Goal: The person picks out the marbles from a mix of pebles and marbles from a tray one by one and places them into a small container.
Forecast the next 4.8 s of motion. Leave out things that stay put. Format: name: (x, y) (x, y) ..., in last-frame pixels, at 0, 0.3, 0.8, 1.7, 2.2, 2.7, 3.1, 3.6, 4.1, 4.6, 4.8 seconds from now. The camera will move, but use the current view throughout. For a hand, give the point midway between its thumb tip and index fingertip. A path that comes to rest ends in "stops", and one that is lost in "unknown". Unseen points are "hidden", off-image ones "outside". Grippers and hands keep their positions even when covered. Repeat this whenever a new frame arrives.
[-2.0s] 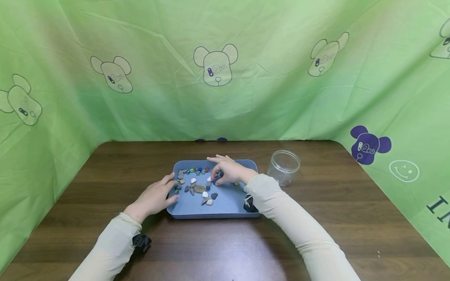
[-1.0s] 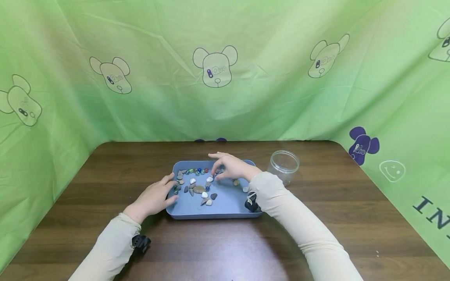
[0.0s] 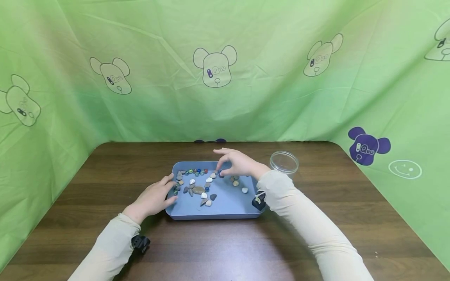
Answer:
blue glass marble: (219, 172) (220, 171) (223, 170) (233, 169) (238, 168) (245, 166) (251, 164) (256, 163) (262, 162) (272, 158) (275, 157)
right hand: (231, 173) (233, 172) (236, 171) (246, 171) (251, 170) (258, 169) (263, 167) (269, 165) (276, 164) (285, 160) (288, 159)

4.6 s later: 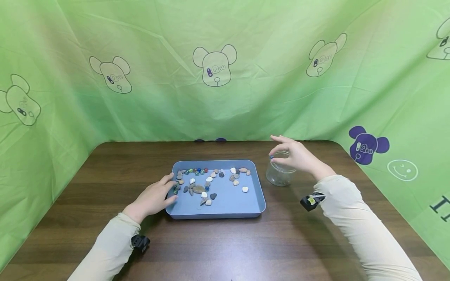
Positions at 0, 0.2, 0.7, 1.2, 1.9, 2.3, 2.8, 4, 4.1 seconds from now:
blue glass marble: (271, 157) (274, 156) (280, 156) (284, 156) (286, 155) (287, 155) hidden hidden hidden
right hand: (284, 159) (287, 158) (293, 158) (296, 158) (297, 157) (298, 156) (297, 154) (262, 154) (261, 155)

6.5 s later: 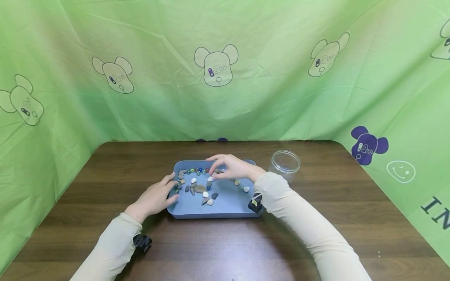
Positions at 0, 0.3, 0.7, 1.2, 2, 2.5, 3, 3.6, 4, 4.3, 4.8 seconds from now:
teal glass marble: (209, 188) (209, 188) (209, 188) (209, 188) (208, 188) (207, 186) (208, 180) (212, 174) (214, 171) (216, 170) (221, 168)
right hand: (224, 177) (221, 179) (219, 181) (220, 186) (220, 189) (219, 186) (221, 181) (224, 175) (227, 173) (229, 172) (234, 170)

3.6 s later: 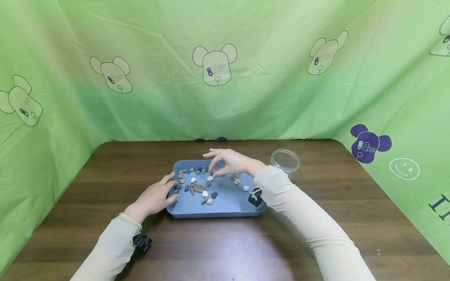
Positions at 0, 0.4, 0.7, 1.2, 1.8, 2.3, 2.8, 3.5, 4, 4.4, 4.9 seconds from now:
teal glass marble: (211, 173) (213, 171) (216, 170) (220, 168) (225, 166) (230, 164) (236, 163) (242, 162) (248, 160) (254, 160) (261, 159)
right hand: (223, 174) (226, 172) (228, 172) (233, 170) (238, 168) (244, 166) (248, 165) (255, 164) (262, 163) unknown

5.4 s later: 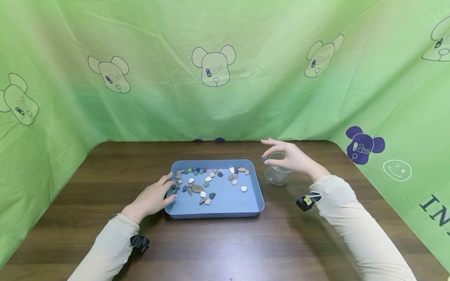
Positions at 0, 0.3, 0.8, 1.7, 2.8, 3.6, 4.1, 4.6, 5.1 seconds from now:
teal glass marble: (264, 158) (268, 158) (273, 157) (282, 155) (285, 154) hidden hidden hidden hidden
right hand: (277, 161) (280, 160) (286, 159) (293, 157) (297, 154) (300, 153) (294, 149) (282, 147) (268, 149)

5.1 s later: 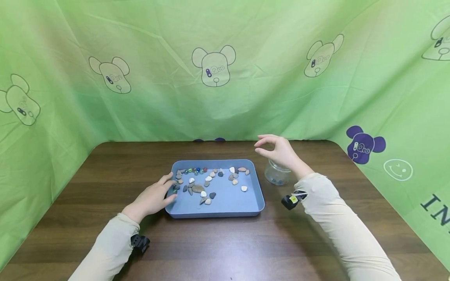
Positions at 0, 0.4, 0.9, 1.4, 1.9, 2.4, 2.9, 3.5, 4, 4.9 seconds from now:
right hand: (268, 148) (260, 151) (251, 153) (241, 155) (232, 156) (226, 160) (221, 163) (218, 166) (217, 169) (217, 172)

